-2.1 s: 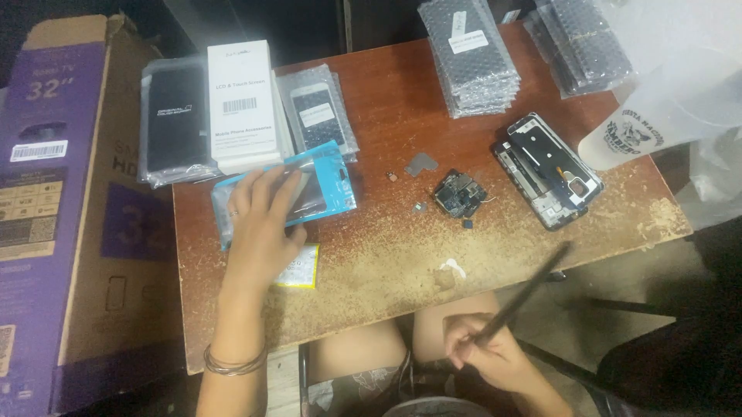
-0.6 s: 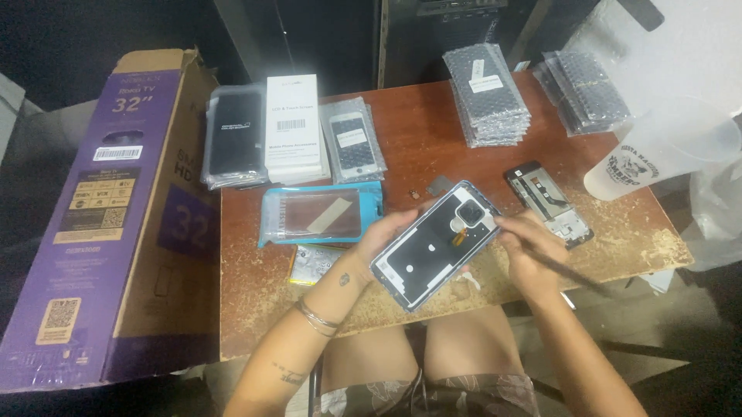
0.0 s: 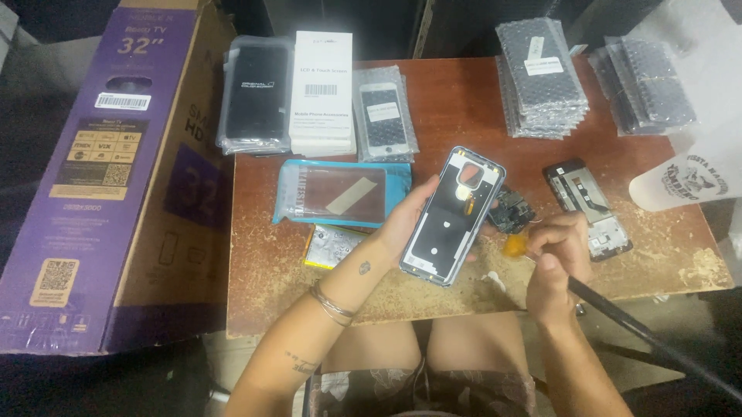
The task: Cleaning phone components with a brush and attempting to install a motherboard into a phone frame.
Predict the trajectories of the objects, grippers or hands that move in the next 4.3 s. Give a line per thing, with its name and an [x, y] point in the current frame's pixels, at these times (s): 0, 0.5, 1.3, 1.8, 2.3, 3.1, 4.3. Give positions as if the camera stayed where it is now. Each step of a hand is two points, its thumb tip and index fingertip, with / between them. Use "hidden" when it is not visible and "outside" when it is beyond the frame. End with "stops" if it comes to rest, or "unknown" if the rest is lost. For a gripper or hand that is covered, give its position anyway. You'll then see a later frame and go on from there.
black-handled brush with orange bristles: [603, 305] [551, 274] hidden hidden hidden [538, 266] [506, 303]
blue phone back cover: [452, 217] [464, 228] [461, 227] [467, 229] [454, 201] [452, 192] [453, 209]
left hand: [443, 169]/[485, 191] [466, 187]/[493, 209] [458, 189]/[493, 188] [457, 196]/[494, 193] [424, 185]/[474, 180] [430, 226]/[450, 175] [415, 166]/[477, 187]
right hand: [553, 255]/[529, 244] [500, 214]/[505, 225] [486, 273]/[487, 266] [441, 377]/[424, 366] [480, 378]/[464, 387] [530, 256]/[537, 281] [526, 311]/[542, 317]

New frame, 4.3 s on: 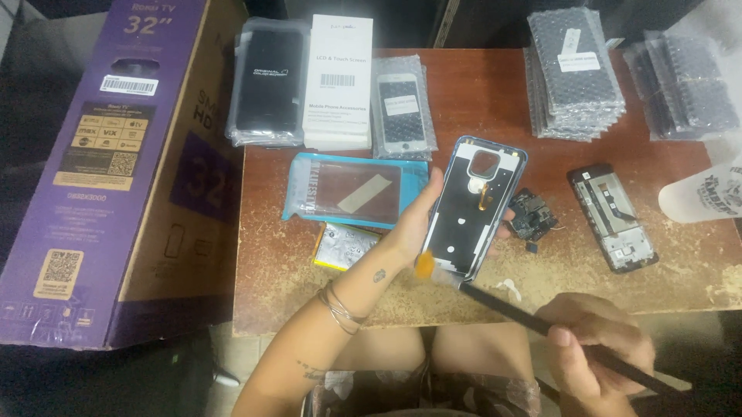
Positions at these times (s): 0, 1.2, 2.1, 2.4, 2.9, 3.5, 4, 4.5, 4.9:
black-handled brush with orange bristles: [533, 323] [583, 264] [595, 298] [568, 312] [588, 295] [568, 316] [591, 256] [577, 310] [617, 306]
blue phone back cover: [472, 212] [481, 219] [476, 207] [470, 204] [477, 214] [475, 212] [475, 214] [457, 210] [457, 217]
left hand: [436, 168]/[502, 193] [471, 195]/[504, 210] [464, 189]/[493, 168] [447, 179]/[483, 159] [457, 184]/[497, 172] [452, 182]/[496, 171] [461, 189]/[498, 177] [456, 194]/[481, 168] [460, 193]/[493, 174]
right hand: [556, 335]/[573, 341] [615, 279]/[589, 280] [587, 283]/[571, 279] [557, 299]/[547, 306] [607, 311]/[592, 304] [582, 331]/[570, 336] [630, 292]/[605, 276] [605, 319]/[585, 314] [695, 364]/[661, 340]

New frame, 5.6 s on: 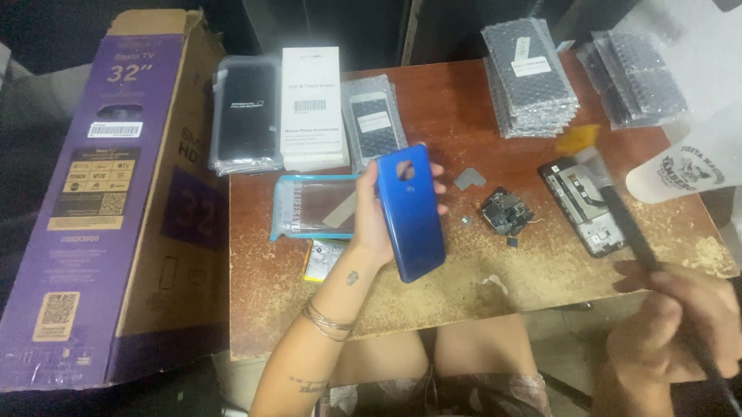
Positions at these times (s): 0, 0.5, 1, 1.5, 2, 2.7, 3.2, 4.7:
black-handled brush with orange bristles: [638, 243] [612, 335] [632, 318] [587, 252] [589, 240] [604, 246] [606, 248] [613, 248]
blue phone back cover: [412, 213] [421, 277] [437, 281] [429, 279] stops
phone motherboard with white wire: [506, 211] [506, 211] [506, 211] [506, 211] [506, 211] [490, 169] [502, 168] [505, 165]
left hand: [373, 160]/[425, 153] [432, 224]/[423, 213] [425, 259]/[449, 231] [461, 325]/[456, 291] [493, 229]/[492, 204] [494, 172]/[488, 171] [498, 182]/[495, 170] [529, 211]/[518, 226]
right hand: [671, 296]/[660, 276] [644, 341]/[629, 351] [661, 345]/[660, 340] [581, 266]/[595, 250] [580, 251]/[583, 235] [593, 252]/[597, 242] [593, 252]/[599, 246] [611, 252]/[616, 252]

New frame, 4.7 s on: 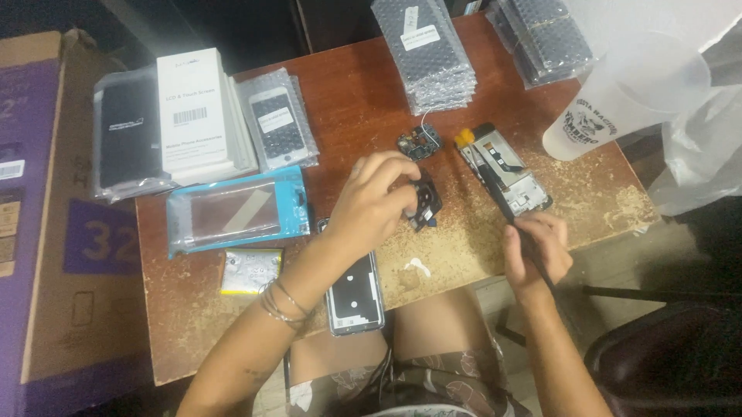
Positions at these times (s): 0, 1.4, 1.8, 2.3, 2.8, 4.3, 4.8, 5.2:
black-handled brush with orange bristles: [510, 218] [400, 266] [390, 271] [389, 276] [408, 292] [482, 261] [490, 262] [487, 268]
black camera lens bracket: [422, 202] [356, 192] [353, 200] [343, 185] [379, 223] [364, 223] [359, 233] [362, 232]
left hand: [411, 195]/[403, 211] [311, 221]/[308, 195] [307, 218]/[300, 186] [294, 207]/[288, 174] [304, 237]/[315, 239] [337, 255]/[328, 208] [335, 258]/[338, 226] [339, 257]/[341, 218]
right hand: [508, 222]/[514, 221] [446, 291]/[426, 273] [424, 301]/[411, 278] [412, 297]/[403, 280] [459, 311]/[433, 299] [536, 287]/[517, 281] [524, 277]/[509, 273] [515, 275]/[498, 269]

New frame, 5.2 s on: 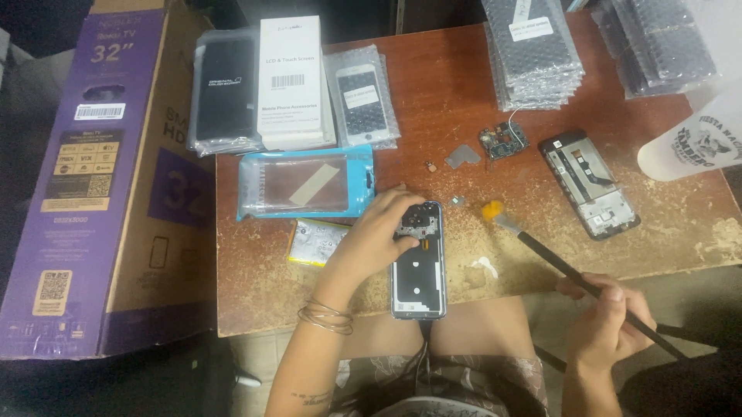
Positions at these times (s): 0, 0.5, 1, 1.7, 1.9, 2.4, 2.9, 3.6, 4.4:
black-handled brush with orange bristles: [576, 277] [575, 281] [471, 285] [552, 292] [610, 323] [565, 295] [561, 413] [582, 397] [677, 302]
blue phone back cover: [417, 259] [417, 259] [427, 267] [474, 348] [486, 367] [485, 337] [471, 302] [451, 325] [424, 259]
black camera lens bracket: [419, 220] [422, 220] [428, 227] [453, 356] [441, 396] [437, 373] [435, 343] [419, 357] [422, 220]
left hand: [415, 241]/[423, 202] [409, 234]/[420, 204] [417, 240]/[415, 191] [423, 344]/[431, 353] [406, 397]/[418, 398] [426, 379]/[407, 387] [446, 351]/[408, 362] [399, 352]/[389, 354] [405, 241]/[402, 204]
right hand: [611, 290]/[587, 280] [612, 295]/[585, 288] [419, 324]/[462, 289] [496, 352]/[532, 358] [541, 383]/[569, 382] [528, 350]/[545, 354] [571, 372]/[598, 393] outside [692, 357]/[691, 344]

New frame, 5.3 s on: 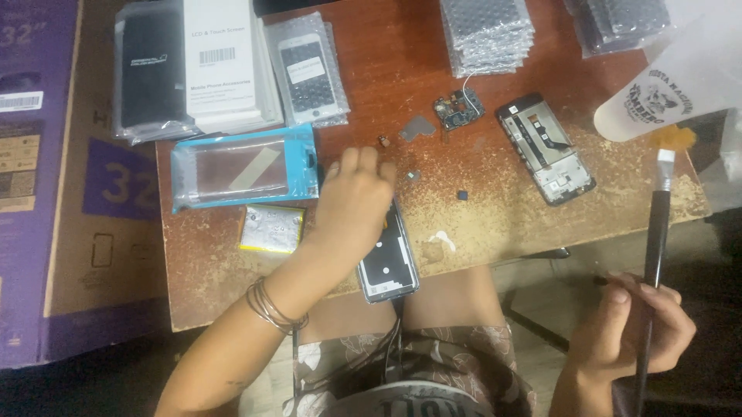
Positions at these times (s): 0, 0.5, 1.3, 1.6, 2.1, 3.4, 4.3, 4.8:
black-handled brush with orange bristles: [653, 266] [676, 289] [597, 266] [595, 275] [586, 272] [538, 270] [474, 264] [496, 256]
left hand: [367, 201]/[382, 178] [452, 197]/[467, 193] [356, 202]/[366, 201] [354, 197]/[361, 201] [360, 205]/[359, 197] [356, 214]/[367, 207] [360, 211]/[360, 201] [360, 210]/[361, 202]
right hand: [621, 294]/[645, 298] [646, 307]/[663, 317] [585, 290]/[600, 291] [586, 299]/[599, 296] [577, 295]/[590, 293] [576, 311]/[570, 285] [455, 258]/[439, 254] [500, 260]/[481, 255]

